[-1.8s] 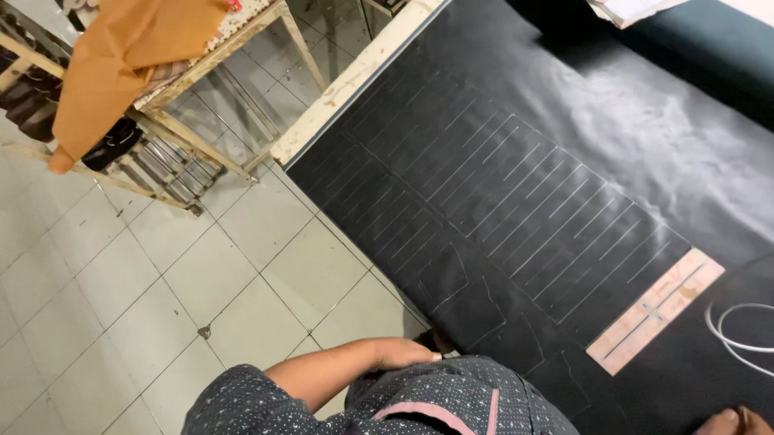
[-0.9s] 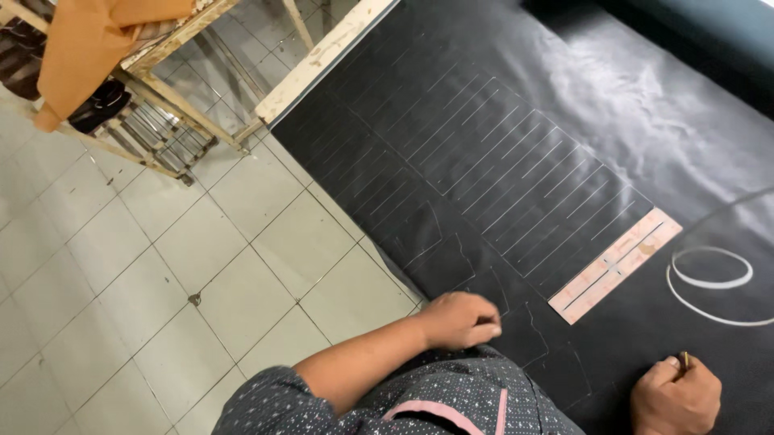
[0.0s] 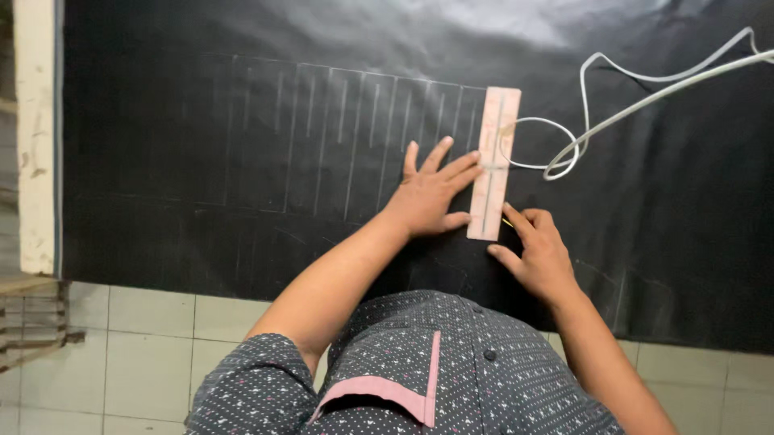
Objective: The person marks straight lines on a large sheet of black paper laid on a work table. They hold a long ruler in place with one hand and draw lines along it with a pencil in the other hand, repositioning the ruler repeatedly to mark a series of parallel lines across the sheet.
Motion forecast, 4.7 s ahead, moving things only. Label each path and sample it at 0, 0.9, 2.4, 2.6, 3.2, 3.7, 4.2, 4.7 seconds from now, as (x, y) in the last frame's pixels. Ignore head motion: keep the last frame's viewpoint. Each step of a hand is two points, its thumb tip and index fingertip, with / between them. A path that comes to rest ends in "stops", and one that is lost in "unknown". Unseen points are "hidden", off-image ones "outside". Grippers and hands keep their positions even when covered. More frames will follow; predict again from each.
pink ruler template: (495, 164) (494, 174) (489, 179) (488, 178) (488, 181) (489, 180) stops
thin gold marking pencil: (509, 224) (506, 223) (498, 227) (498, 227) (497, 228) (607, 161) (528, 102) (536, 118)
left hand: (465, 223)/(480, 168) (463, 225)/(480, 174) (460, 234)/(474, 181) (460, 236)/(474, 182) (459, 237)/(474, 183) (460, 239)/(481, 191) (464, 243)/(489, 192) (463, 243)/(488, 193)
right hand: (492, 250)/(507, 207) (493, 247)/(502, 205) (487, 248)/(496, 206) (483, 259)/(495, 207) (481, 258)/(495, 209) (584, 161)/(576, 160) (522, 98)/(514, 93) (540, 115)/(540, 114)

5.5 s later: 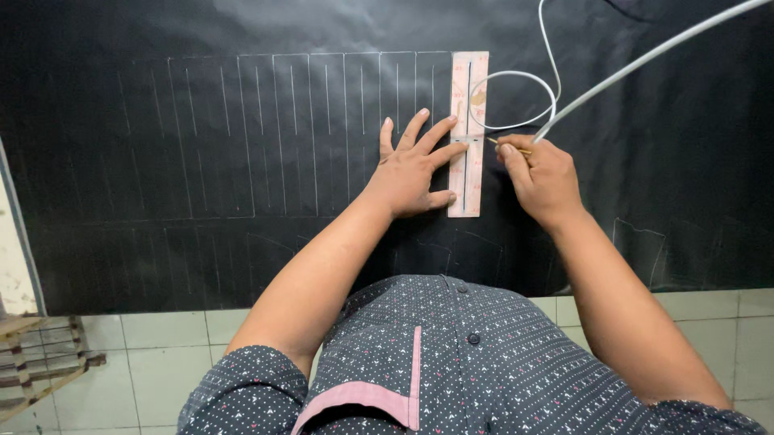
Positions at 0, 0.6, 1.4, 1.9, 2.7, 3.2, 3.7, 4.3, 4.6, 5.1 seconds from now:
thin gold marking pencil: (508, 146) (496, 218) (484, 208) (479, 122) (474, 92) hidden hidden (773, 288) (569, 292) (532, 231)
left hand: (449, 202)/(464, 146) (450, 201)/(465, 145) (451, 198)/(461, 145) (448, 199)/(456, 149) (449, 203)/(457, 151) (447, 196)/(453, 147) (447, 191)/(452, 140) (447, 183)/(449, 135) stops
right hand: (507, 147)/(502, 142) (492, 224)/(491, 216) (482, 211)/(480, 206) (476, 124)/(478, 120) (469, 101)/(471, 95) (503, 182)/(486, 129) outside (751, 303)/(766, 266) (574, 302)/(556, 278) (520, 239)/(523, 222)

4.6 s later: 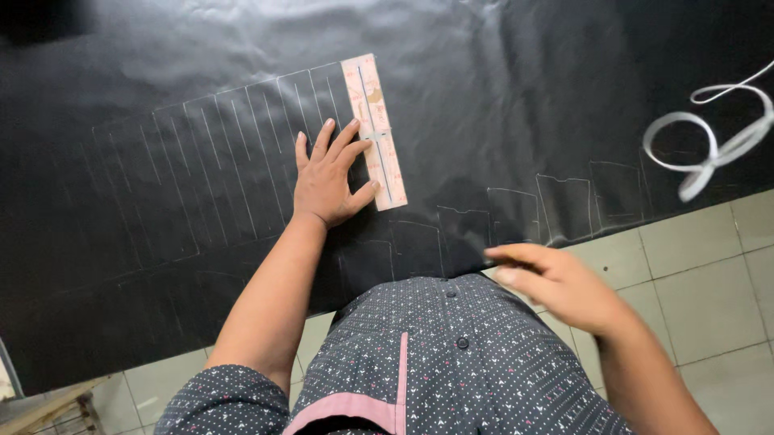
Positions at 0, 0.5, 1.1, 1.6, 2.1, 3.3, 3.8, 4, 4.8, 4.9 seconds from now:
pink ruler template: (375, 133) (377, 132) (380, 134) (417, 115) (410, 128) stops
thin gold marking pencil: (505, 261) (471, 214) (427, 159) (449, 136) (441, 147) (448, 151) (449, 95) (434, 84) (391, 48) (403, 43)
left hand: (377, 185)/(367, 143) (374, 186)/(370, 141) (376, 186)/(368, 139) (388, 177)/(380, 131) (403, 178)/(396, 129) (406, 182)/(395, 126) (406, 184)/(402, 132) stops
right hand: (509, 270)/(494, 251) (459, 224)/(464, 208) (410, 169)/(412, 158) (430, 151)/(437, 146) (427, 166)/(436, 150) (426, 161)/(428, 145) (441, 100)/(443, 109) (434, 65)/(433, 71) (382, 34)/(384, 37) (391, 32)/(395, 34)

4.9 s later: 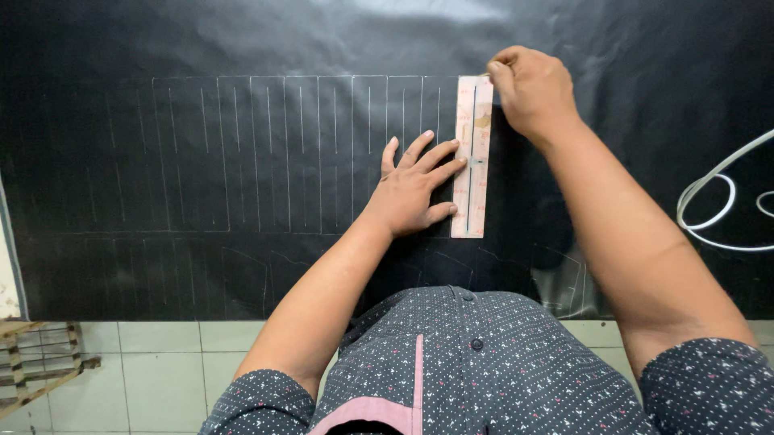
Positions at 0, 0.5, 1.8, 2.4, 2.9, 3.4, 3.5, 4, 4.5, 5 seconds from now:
pink ruler template: (472, 158) (472, 158) (473, 154) (472, 154) (473, 156) (473, 159) (473, 158) (472, 157) (481, 156) (508, 155)
thin gold marking pencil: (495, 70) (502, 96) (501, 233) (474, 237) (484, 205) (500, 90) (502, 87) (484, 125) (539, 183) (535, 198)
left hand: (453, 212)/(461, 161) (453, 212)/(463, 160) (449, 197)/(475, 150) (452, 209)/(458, 159) (453, 210)/(456, 166) (452, 210)/(455, 170) (452, 211)/(454, 170) (451, 210)/(454, 168) (459, 213)/(468, 150) (483, 213)/(496, 148)
right hand: (486, 56)/(489, 58) (496, 92)/(496, 87) (497, 236)/(496, 231) (472, 244)/(467, 235) (477, 210)/(480, 205) (495, 91)/(493, 85) (492, 85)/(491, 80) (479, 134)/(480, 131) (536, 189)/(530, 174) (518, 230)/(525, 178)

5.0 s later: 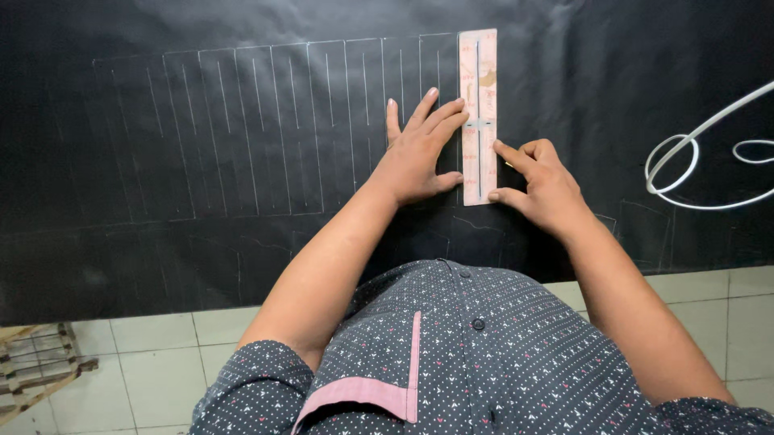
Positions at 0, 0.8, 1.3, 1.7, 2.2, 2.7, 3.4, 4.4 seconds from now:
thin gold marking pencil: (509, 164) (507, 167) (505, 168) (505, 168) (538, 101) (493, 22) (511, 22) (510, 204)
right hand: (494, 198)/(498, 144) (490, 211)/(497, 146) (488, 211)/(493, 146) (487, 211)/(493, 147) (533, 111)/(526, 110) (494, 5)/(484, 6) (511, 13)/(512, 17) (508, 207)/(510, 202)

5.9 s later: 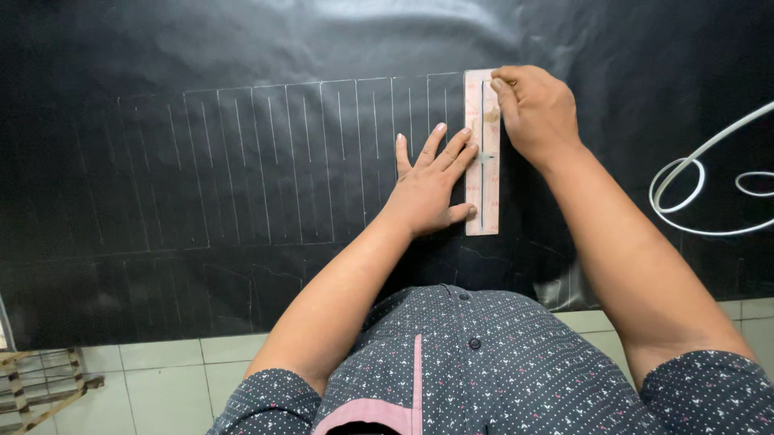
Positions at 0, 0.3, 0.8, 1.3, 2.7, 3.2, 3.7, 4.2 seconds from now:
pink ruler template: (483, 155) (483, 154) (483, 152) (480, 151) (481, 152) (522, 198) (516, 144) (515, 146)
thin gold marking pencil: (499, 81) (493, 153) (611, 233) (609, 231) (537, 211) (585, 189) (550, 172) (550, 175)
left hand: (470, 215)/(473, 145) (471, 211)/(474, 144) (475, 201)/(474, 144) (470, 203)/(470, 145) (481, 196)/(451, 168) (483, 167)/(497, 161) (492, 200)/(503, 138) (492, 202)/(501, 144)
right hand: (493, 80)/(495, 75) (493, 152)/(495, 147) (600, 228)/(609, 215) (599, 230)/(607, 216) (518, 218)/(506, 203) (556, 206)/(546, 213) (527, 183)/(532, 179) (524, 185)/(532, 176)

